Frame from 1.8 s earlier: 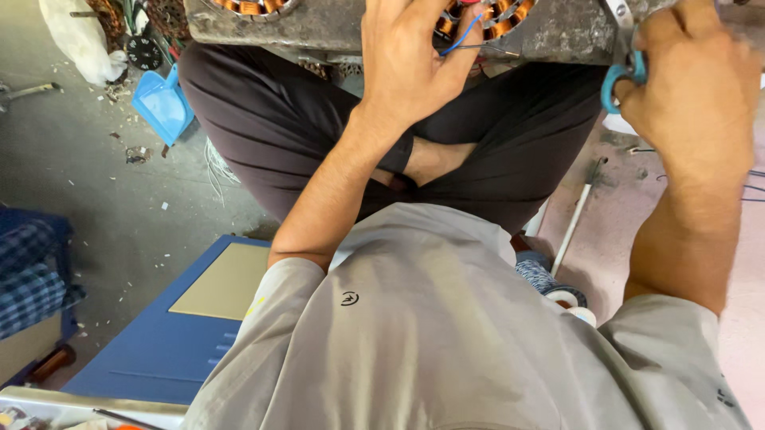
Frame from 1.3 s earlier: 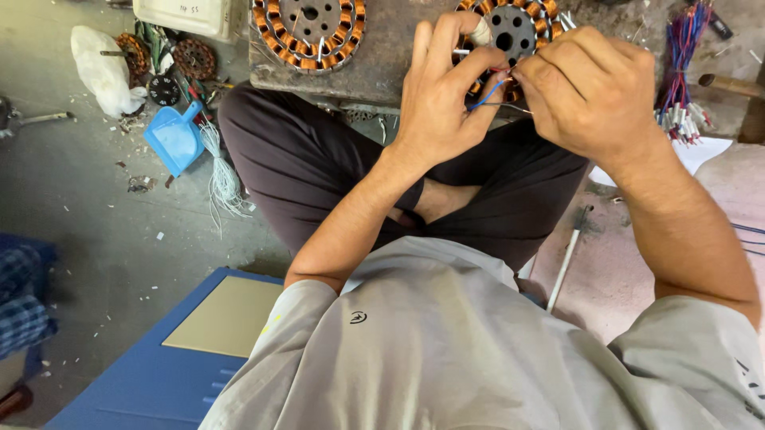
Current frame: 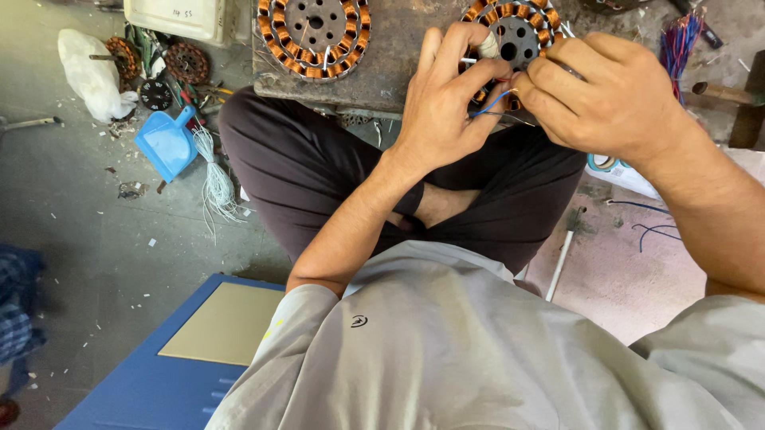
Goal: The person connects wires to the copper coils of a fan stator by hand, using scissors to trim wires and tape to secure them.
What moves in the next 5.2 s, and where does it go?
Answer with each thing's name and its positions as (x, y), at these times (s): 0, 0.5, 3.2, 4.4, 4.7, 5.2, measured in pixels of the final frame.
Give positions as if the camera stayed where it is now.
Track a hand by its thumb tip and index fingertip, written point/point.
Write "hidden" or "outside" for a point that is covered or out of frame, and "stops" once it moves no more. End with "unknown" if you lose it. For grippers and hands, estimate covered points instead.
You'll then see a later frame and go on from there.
red and blue lead wires: (493, 102) (491, 103) (546, 28) (518, 73) (546, 72) (541, 56)
copper-wound fan stator: (512, 45) (508, 48) (547, 71) stops
left hand: (502, 94)/(505, 70) (508, 92)/(506, 71) (521, 27)/(512, 12) (436, 46)/(480, 24) (541, 60)/(559, 42) (519, 63)/(519, 48)
right hand: (531, 89)/(522, 79) (521, 93)/(535, 76) (515, 153)/(511, 151) (571, 65)/(578, 61) (578, 60)/(585, 47) (634, 27)/outside

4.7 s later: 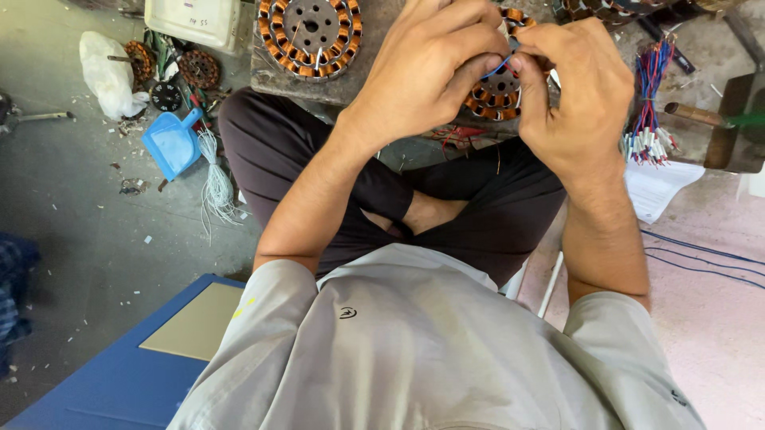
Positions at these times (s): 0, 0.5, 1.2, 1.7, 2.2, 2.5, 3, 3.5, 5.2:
red and blue lead wires: (497, 68) (495, 54) hidden hidden (482, 57) (500, 73) (493, 87) (495, 83) hidden
left hand: (493, 57)/(506, 39) (475, 60)/(474, 46) (487, 80)/(489, 57) (482, 85)/(495, 64) (466, 63)/(461, 50) (498, 81)/(501, 64) (504, 92)/(502, 81) (504, 88)/(507, 78) (500, 87)/(503, 70)
right hand: (528, 59)/(528, 43) (581, 31)/outside (518, 69)/(521, 68) (542, 74)/(534, 93) (542, 99)/(524, 84) (545, 92)/(541, 83) (537, 94)/(537, 91) (549, 84)/(544, 84) (560, 119)/(527, 89)

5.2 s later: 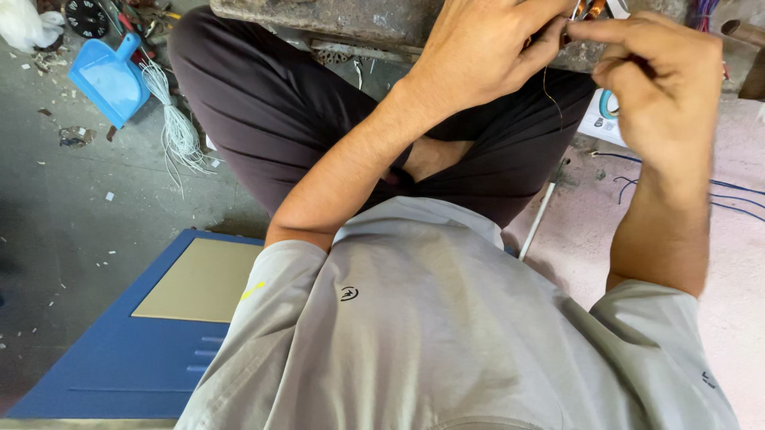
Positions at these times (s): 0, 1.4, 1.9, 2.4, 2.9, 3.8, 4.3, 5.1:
right hand: (623, 76)/(590, 35) (602, 71)/(576, 48) (594, 45)/(593, 31) (586, 57)/(586, 51) (598, 42)/(591, 25) (580, 61)/(573, 47) (586, 39)/(579, 47) (585, 58)/(578, 65)

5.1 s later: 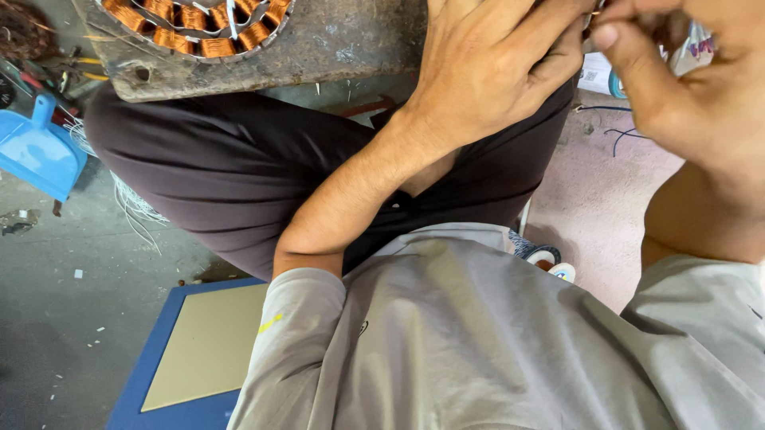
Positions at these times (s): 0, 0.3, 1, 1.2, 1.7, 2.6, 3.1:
right hand: (629, 31)/(619, 40) (611, 27)/(618, 34) (625, 29)/(634, 34) (629, 17)/(637, 22) (637, 16)/(641, 8) (629, 29)/(629, 13) (626, 44)/(623, 25)

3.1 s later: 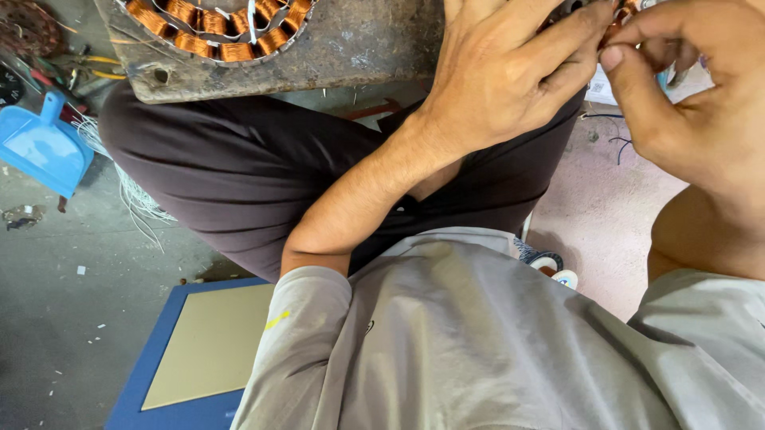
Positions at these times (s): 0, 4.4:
left hand: (591, 38)/outside (574, 33)/outside
right hand: (635, 55)/(634, 36) (607, 30)/(602, 21)

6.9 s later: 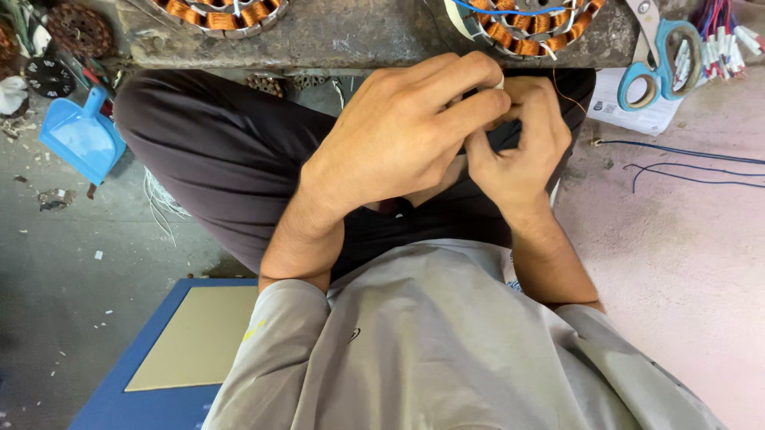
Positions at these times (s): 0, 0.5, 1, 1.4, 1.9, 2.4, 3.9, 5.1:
red and blue lead wires: (508, 12) (508, 12) (508, 12) (508, 12) outside (546, 3) (552, 4) hidden
left hand: (463, 135)/(491, 109) (475, 129)/(495, 105) (514, 121)/(517, 103) (507, 76)/(529, 38) (521, 49)/(545, 8) (531, 48)/(549, 17) (546, 49)/(552, 23) (543, 40)/(555, 11)
right hand: (481, 104)/(500, 96) (510, 107)/(517, 103) (545, 95)/(545, 106) (546, 109)/(554, 101) (570, 80)/(553, 78) (634, 44)/(627, 34) (661, 12)/(654, 3) (592, 86)/(578, 54)

